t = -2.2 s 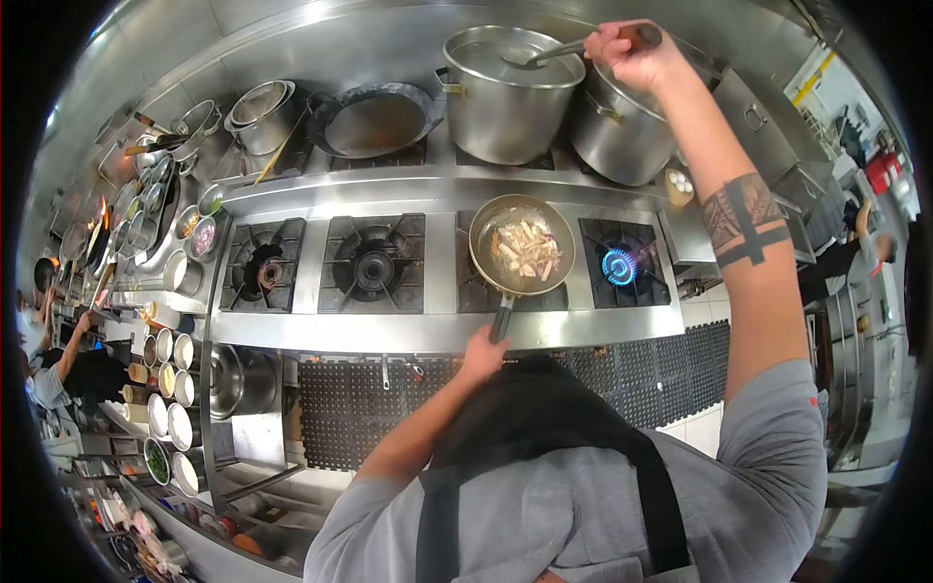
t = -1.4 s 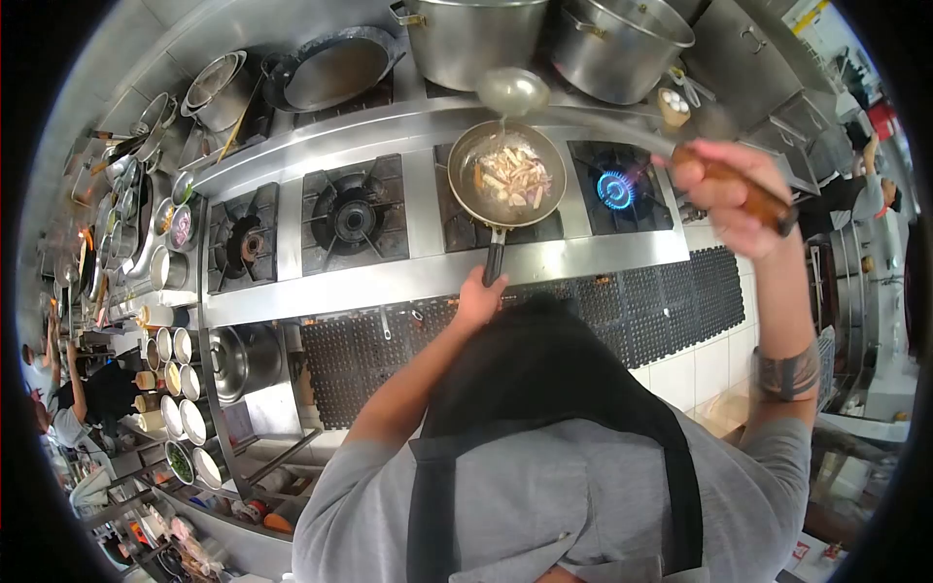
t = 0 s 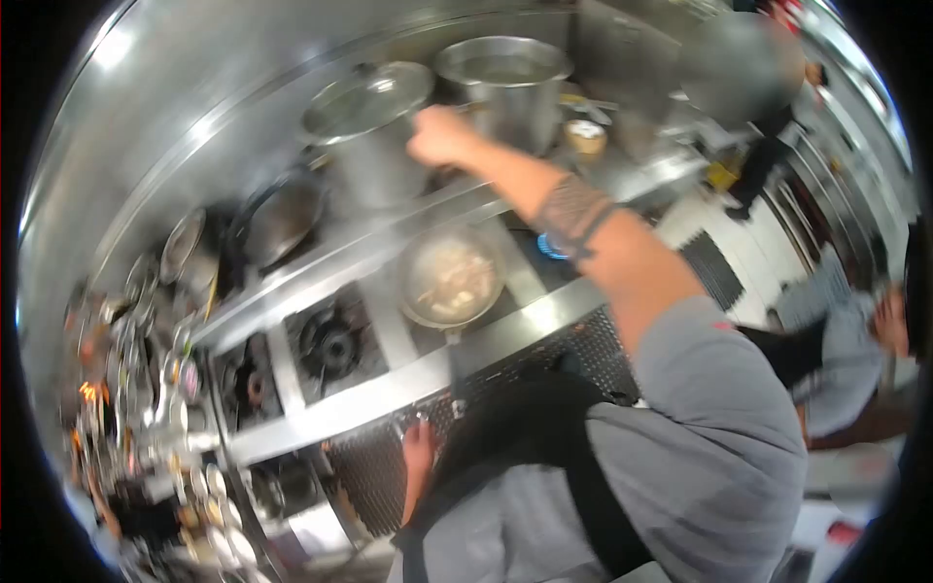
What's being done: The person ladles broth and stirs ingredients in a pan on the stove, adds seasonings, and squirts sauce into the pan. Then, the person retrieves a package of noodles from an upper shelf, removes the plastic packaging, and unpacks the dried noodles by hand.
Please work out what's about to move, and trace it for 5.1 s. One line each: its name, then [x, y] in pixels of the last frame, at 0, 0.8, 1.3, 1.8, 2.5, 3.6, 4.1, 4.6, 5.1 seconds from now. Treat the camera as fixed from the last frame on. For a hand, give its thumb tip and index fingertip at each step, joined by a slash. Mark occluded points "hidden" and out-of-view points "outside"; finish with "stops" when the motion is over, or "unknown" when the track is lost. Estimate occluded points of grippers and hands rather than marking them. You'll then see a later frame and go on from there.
long steel ladle with wooden grip: [404, 108] [403, 126] [416, 127] [419, 98] [398, 78] [519, 234] [525, 267] [438, 110] [395, 90]
left hand: [424, 420]/[432, 426] [447, 401]/[447, 408] [455, 463]/[455, 465] [513, 511]/[508, 508] [484, 517]/[479, 517] [465, 504]/[465, 506] [468, 499]/[467, 501] [466, 511]/[461, 503] [511, 535]/[507, 535]
right hand: [421, 147]/[430, 148] [426, 197]/[428, 157] [437, 174]/[439, 152] [418, 146]/[415, 143] [407, 50]/[407, 55] [548, 209]/[555, 222] [579, 332]/[567, 301] [481, 164]/[470, 137] [396, 62]/[403, 63]

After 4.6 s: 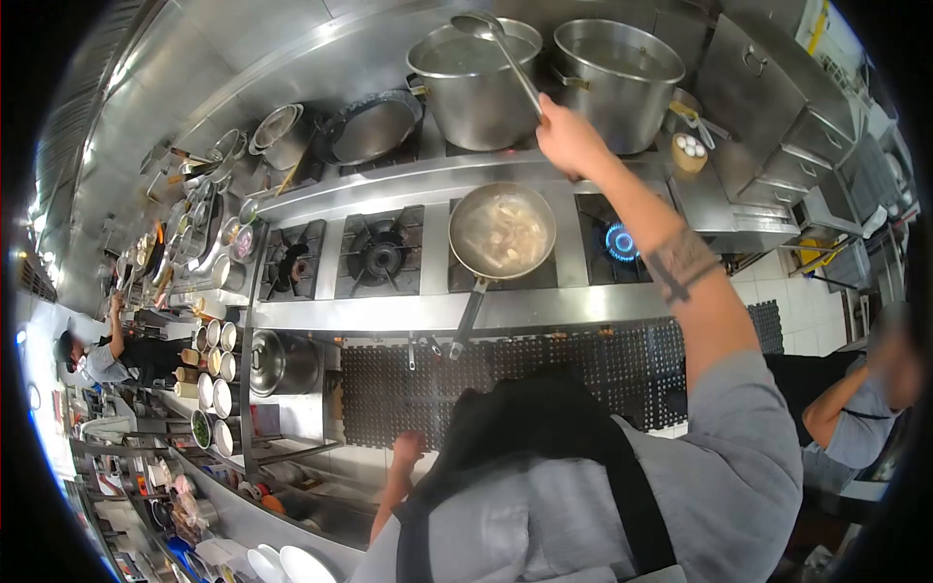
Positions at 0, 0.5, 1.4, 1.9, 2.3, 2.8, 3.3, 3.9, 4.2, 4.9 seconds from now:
frying pan with black handle: [501, 230] [501, 230] [501, 230] [501, 230] [496, 237] [536, 238] [617, 238] [639, 228] stops
long steel ladle with wooden grip: [519, 71] [486, 44] [489, 22] [521, 126] [543, 281] [614, 290] [689, 295] [700, 287] [686, 282] [674, 315]
left hand: [424, 446]/[424, 438] [450, 489]/[448, 487] [433, 461]/[430, 458] [431, 376]/[437, 383] [489, 315]/[484, 321] [514, 324]/[509, 323] [605, 321]/[599, 321] [646, 310]/[635, 308] [575, 375]/[570, 368] [501, 397]/[493, 394]
right hand: [545, 132]/[545, 105] [492, 19]/[499, 22] outside [573, 98]/[574, 115] [551, 312]/[549, 321] [631, 365]/[634, 329] [705, 370]/[708, 337] [708, 363]/[714, 332] [695, 350]/[693, 347] [661, 381]/[659, 383]

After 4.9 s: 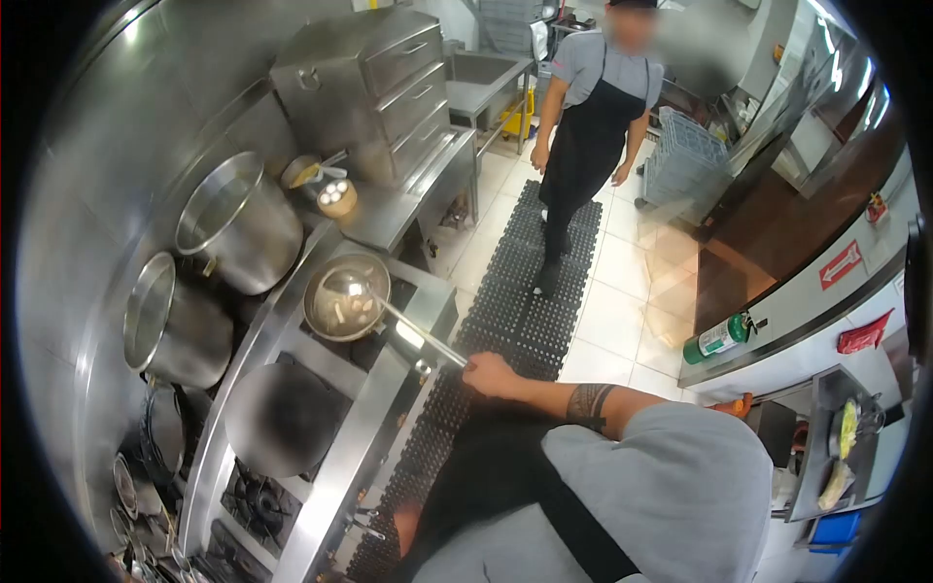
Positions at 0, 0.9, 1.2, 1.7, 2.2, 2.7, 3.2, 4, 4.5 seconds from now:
long steel ladle with wooden grip: [415, 329] [379, 283] [398, 285] [414, 280] [393, 254] [408, 283] [396, 245] [410, 297] [301, 333]
left hand: [422, 498]/[417, 502] [465, 500]/[468, 503] [480, 482]/[486, 482] [493, 495]/[488, 497] [547, 518]/[543, 520] [518, 501]/[522, 503] [512, 493]/[514, 496] [530, 512]/[526, 512] [440, 541]/[433, 538]
right hand: [467, 374]/[470, 374] [435, 290]/[414, 279] [461, 282]/[440, 276] [476, 283]/[456, 278] [446, 259]/[428, 250] [451, 281]/[441, 286] [453, 264]/[439, 254] [461, 322]/[469, 317] [368, 392]/[380, 392]

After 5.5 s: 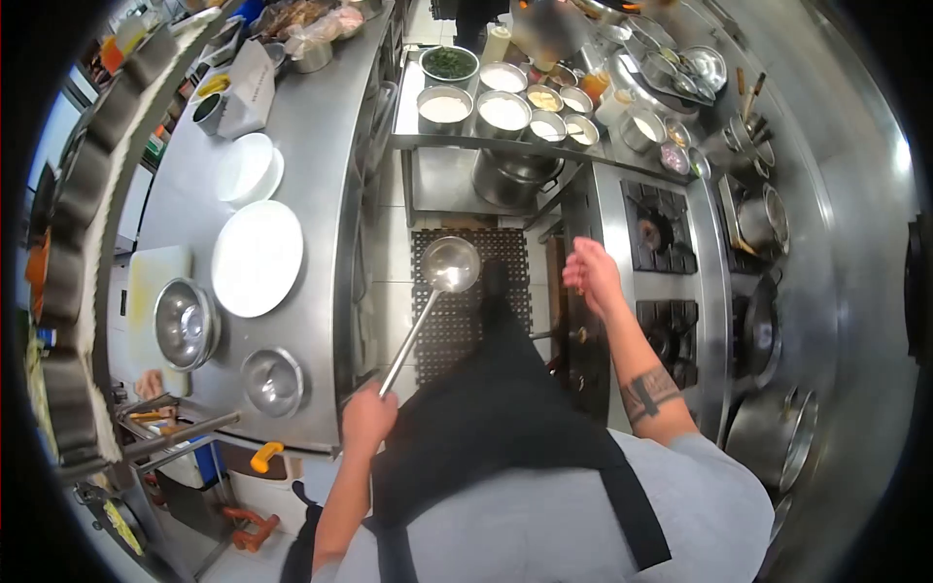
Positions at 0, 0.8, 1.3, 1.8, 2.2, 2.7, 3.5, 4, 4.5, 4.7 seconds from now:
long steel ladle with wooden grip: [413, 335] [491, 157] [524, 125] [529, 114] [528, 118] [531, 116] [531, 112] [525, 104] [509, 101] [510, 102]
small metal spoon: hidden [573, 134] [601, 133] [607, 144] [609, 146] [610, 148] [611, 140] [577, 91] [555, 104] [562, 98]
left hand: [391, 394]/[381, 396] [482, 190]/[465, 198] [515, 154]/[507, 145] [514, 140]/[507, 125] [511, 144]/[503, 130] [514, 142]/[507, 127] [515, 142]/[506, 128] [516, 134]/[502, 125] [504, 136]/[488, 126] [504, 136]/[488, 126]
right hand: [575, 247]/[572, 242] [588, 145]/[584, 139] [611, 133]/[605, 136] [623, 146]/[616, 148] [625, 148]/[618, 150] [625, 150]/[617, 152] [627, 144]/[620, 145] [589, 92]/[584, 95] [571, 101]/[563, 105] [575, 96]/[569, 102]

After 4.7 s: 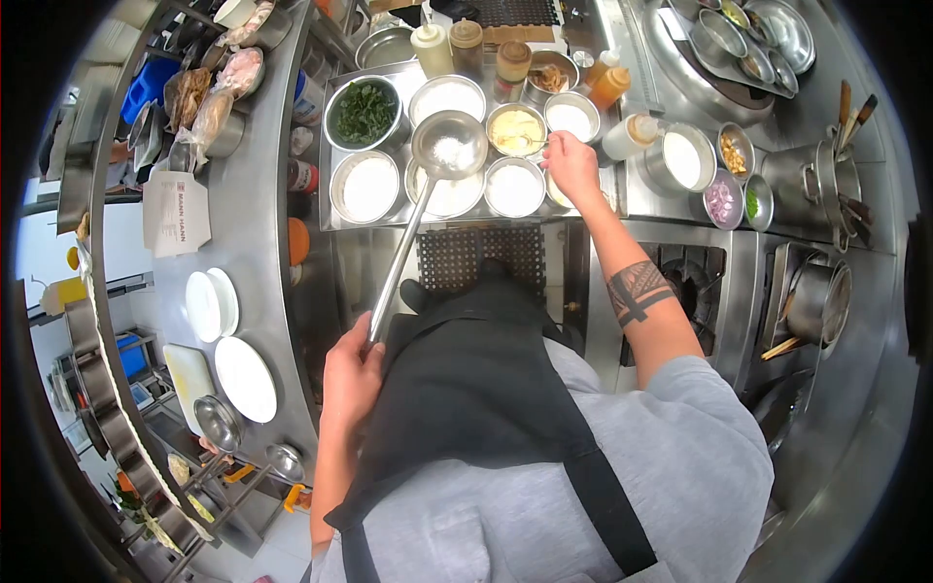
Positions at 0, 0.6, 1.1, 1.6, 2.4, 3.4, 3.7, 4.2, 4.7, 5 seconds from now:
long steel ladle with wooden grip: [407, 242] [400, 239] [401, 235] [400, 231] [403, 229] [431, 215] [460, 193] [450, 203] [478, 214] [572, 343]
small metal spoon: [535, 141] [534, 143] [531, 145] [543, 147] [555, 139] [586, 140] [588, 133] [586, 130] hidden hidden
left hand: [379, 349]/[368, 317] [375, 343]/[364, 312] [373, 340]/[363, 310] [369, 335]/[360, 305] [371, 328]/[361, 295] [392, 313]/[387, 279] [419, 279]/[420, 248] [418, 288]/[413, 258] [434, 306]/[435, 273] [477, 414]/[491, 371]
right hand: [554, 138]/[548, 143] [565, 138]/[554, 140] [561, 141]/[553, 143] [581, 150]/[572, 149] [589, 143]/[578, 142] [610, 148]/[603, 145] [622, 129]/[613, 124] [610, 138]/[602, 135] [588, 180]/[602, 170] [480, 418]/[479, 386]

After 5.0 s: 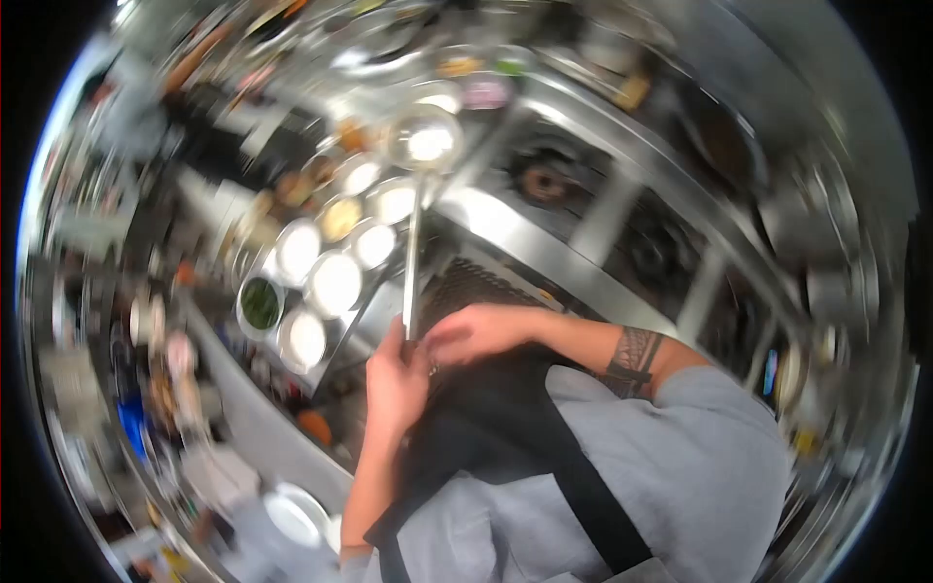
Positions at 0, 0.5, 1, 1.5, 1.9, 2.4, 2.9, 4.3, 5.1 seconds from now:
long steel ladle with wooden grip: [414, 248] [796, 407] [793, 437] [791, 421] [792, 425] [794, 420] [796, 414] [789, 443] [800, 453]
squeeze bottle of dark sauce: [293, 189] [293, 189] [293, 189] [293, 189] [293, 189] [293, 191] [281, 171] [763, 412] [804, 399]
left hand: [422, 349]/[405, 319] [741, 448]/[747, 414] [559, 437]/[554, 429] [506, 461]/[496, 457] [391, 307]/[378, 298] [307, 190]/[290, 192] [291, 162]/[277, 154] [756, 426]/[764, 406] [800, 408]/[802, 393]
right hand: [447, 359]/[431, 344] [701, 470]/[726, 427] [763, 471]/[773, 462] [794, 449]/[794, 446] [787, 451]/[788, 445] [790, 426]/[791, 420] [770, 449]/[783, 437] [761, 486]/[764, 484] [780, 488]/[777, 491]

